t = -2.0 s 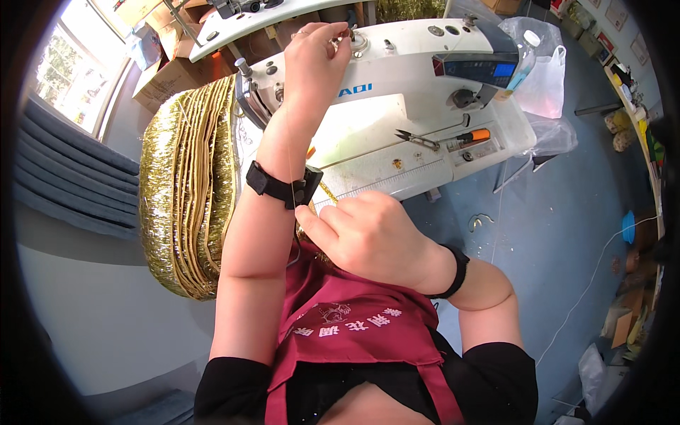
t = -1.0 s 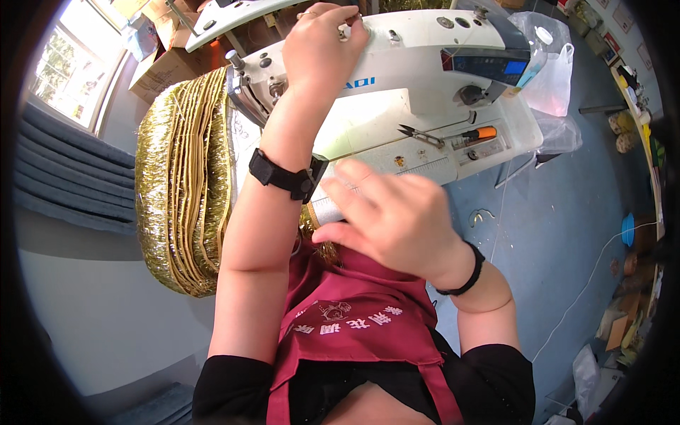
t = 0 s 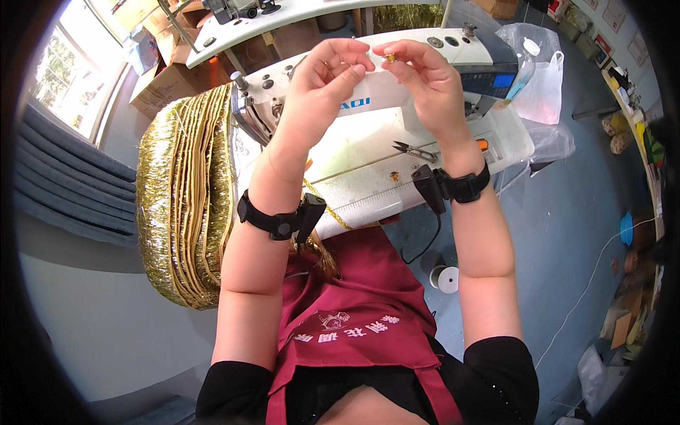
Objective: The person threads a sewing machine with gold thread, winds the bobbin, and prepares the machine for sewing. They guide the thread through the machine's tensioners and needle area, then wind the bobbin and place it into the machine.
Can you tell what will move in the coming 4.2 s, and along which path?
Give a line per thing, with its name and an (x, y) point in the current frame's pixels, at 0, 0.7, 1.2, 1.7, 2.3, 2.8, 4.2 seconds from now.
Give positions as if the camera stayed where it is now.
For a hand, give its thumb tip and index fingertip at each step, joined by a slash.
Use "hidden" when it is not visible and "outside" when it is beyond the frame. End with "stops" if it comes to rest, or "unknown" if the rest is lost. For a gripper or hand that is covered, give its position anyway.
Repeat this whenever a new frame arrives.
small metal bobbin: (390, 58) (351, 44) (353, 47) stops
thin gold thread: (374, 64) hidden hidden (360, 64) (390, 51) hidden (332, 271)
left hand: (359, 67)/(365, 49) (330, 77)/(333, 48) (336, 80)/(342, 44) (357, 72)/(341, 33) (380, 83)/(369, 32) (390, 195)/(408, 203) (284, 306)/(297, 315)
right hand: (388, 64)/(384, 50) (363, 44)/(374, 46) (349, 44)/(356, 43) (365, 61)/(358, 50) (398, 50)/(395, 36) (381, 148)/(376, 130) (497, 160)/(487, 152)

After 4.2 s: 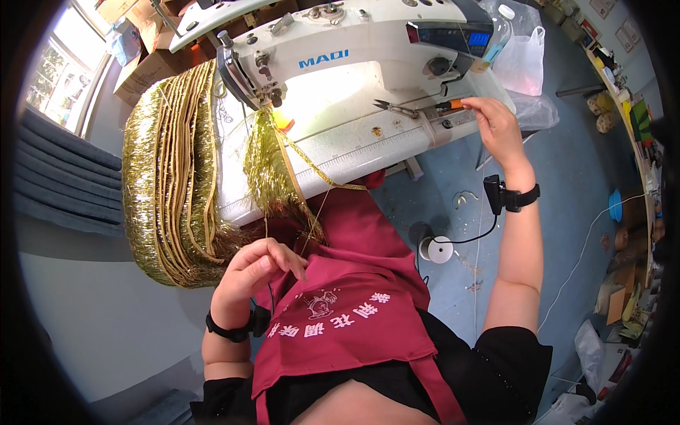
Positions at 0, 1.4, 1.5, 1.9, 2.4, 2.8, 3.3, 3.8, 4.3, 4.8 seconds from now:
gold tinsel fringe strip: (272, 165) (272, 165) (272, 165) (272, 165) (272, 165) (283, 173) (293, 173) (287, 171) (281, 166) (283, 165)
narrow gold braid ribbon: (312, 166) (312, 166) (312, 166) (312, 166) (312, 166) (312, 166) (298, 151) (283, 154) (294, 171) (298, 171)
thin gold thread: (317, 218) (338, 266) (344, 261) (376, 245) (367, 221) hidden hidden hidden hidden hidden
left hand: (268, 258)/(283, 270) (273, 312)/(286, 316) (270, 309)/(283, 314) (313, 315)/(325, 312) (363, 280)/(367, 269) (269, 175)/(274, 164) (274, 152)/(275, 137) (281, 157)/(279, 137) (289, 167)/(288, 152) (292, 167)/(291, 152)
right hand: (477, 110)/(467, 101) (403, 222)/(389, 215) (415, 211)/(402, 204) (426, 178)/(416, 166) (344, 127)/(325, 118) (383, 120)/(389, 92) (302, 162)/(311, 154) (279, 172)/(289, 171) (305, 190)/(304, 177) unknown

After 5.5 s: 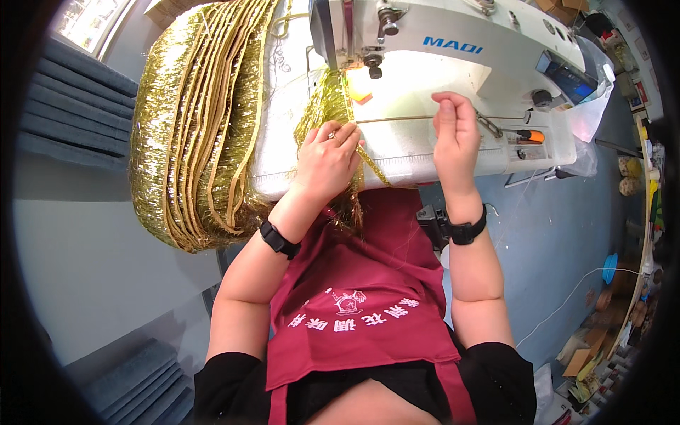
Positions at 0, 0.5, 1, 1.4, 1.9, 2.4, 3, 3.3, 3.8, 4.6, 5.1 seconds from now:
gold tinsel fringe strip: (331, 122) (328, 123) (323, 122) (324, 109) (328, 104) (327, 105) (327, 104) (327, 102) (327, 99) (331, 97) (395, 80)
left hand: (354, 148)/(359, 131) (354, 145)/(359, 128) (355, 139)/(359, 124) (355, 135)/(355, 123) (352, 134)/(354, 120) (351, 136)/(353, 117) (349, 137)/(352, 117) (351, 139)/(351, 117) (350, 139)/(352, 119) (350, 140)/(352, 119) (357, 141)/(373, 119)
right hand: (441, 102)/(434, 94) (447, 125)/(433, 120) unknown

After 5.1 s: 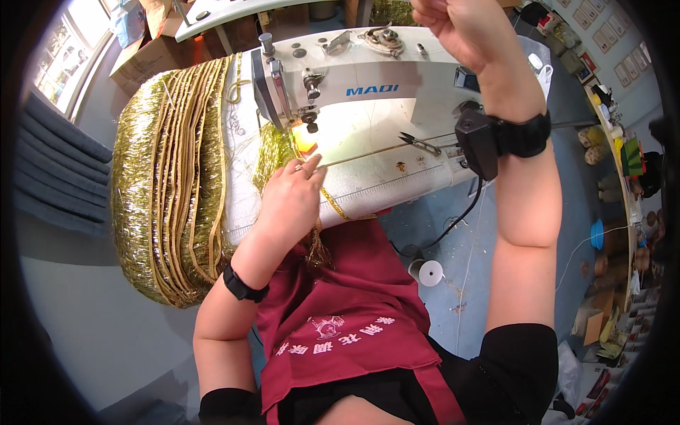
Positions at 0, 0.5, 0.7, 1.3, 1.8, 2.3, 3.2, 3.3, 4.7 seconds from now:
thin gold thread: hidden hidden hidden hidden (390, 89) (377, 99) (414, 68) (414, 64) (436, 64)
left hand: (309, 187)/(319, 167) (336, 81)/(356, 71) (344, 42)/(358, 34) (388, 74)/(363, 60) (378, 159)/(366, 158) (345, 134)/(358, 116) (372, 84)/(383, 71) (373, 85)/(383, 73) (371, 104)/(381, 76)
right hand: outside outside outside (456, 1)/outside (399, 110)/(396, 106) (383, 119)/(372, 117) (426, 77)/(429, 69) (428, 63)/(432, 57) (477, 70)/(476, 68)

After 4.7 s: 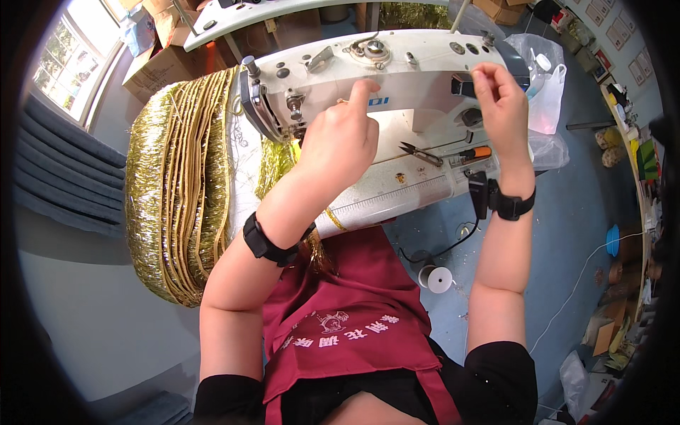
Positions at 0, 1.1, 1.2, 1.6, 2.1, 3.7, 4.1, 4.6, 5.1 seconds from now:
black thread snips: (422, 154) (418, 145) (418, 144) (430, 113) (423, 42) (403, 51) stops
thin gold thread: (425, 74) (376, 83) (376, 83) (376, 83) hidden hidden hidden hidden hidden
left hand: (360, 119)/(370, 90) (353, 125)/(363, 89) (343, 115)/(355, 85) (346, 22)/(359, 16) (360, 44)/(373, 38) (371, 50)/(382, 42) (361, 29)/(367, 23) (367, 48)/(370, 37) (367, 54)/(373, 44)
right hand: (474, 76)/(474, 75) (420, 155)/(424, 150) (424, 154)/(426, 150) (433, 123)/(432, 122) (425, 47)/(425, 43) (408, 56)/(410, 56) (406, 55)/(409, 58) (407, 57)/(408, 56) (405, 52)/(411, 50)

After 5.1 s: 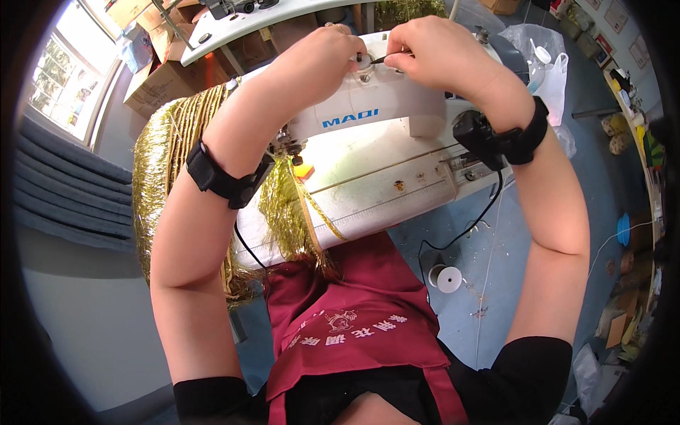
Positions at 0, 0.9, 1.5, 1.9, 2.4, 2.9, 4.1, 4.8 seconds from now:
small metal bobbin: (362, 61) (365, 65) (351, 47) (354, 20) (360, 31) (366, 42) (487, 44) (364, 50)
black thread snips: (387, 60) (385, 69) (418, 54) (433, 58) (398, 5) (459, 134) (513, 48) (378, 34)
left hand: (354, 65)/(360, 53) (349, 67)/(357, 52) (349, 57)/(346, 34) (356, 28)/(340, 16) outside (363, 54)/(353, 39) (336, 94)/(335, 83) (338, 86)/(345, 57)
right hand: (392, 60)/(399, 56) (383, 75)/(399, 74) (410, 63)/(415, 63) (394, 65)/(403, 52) (349, 15)/(357, 15) (433, 153)/(431, 147) (488, 44)/(484, 57) (361, 43)/(370, 47)

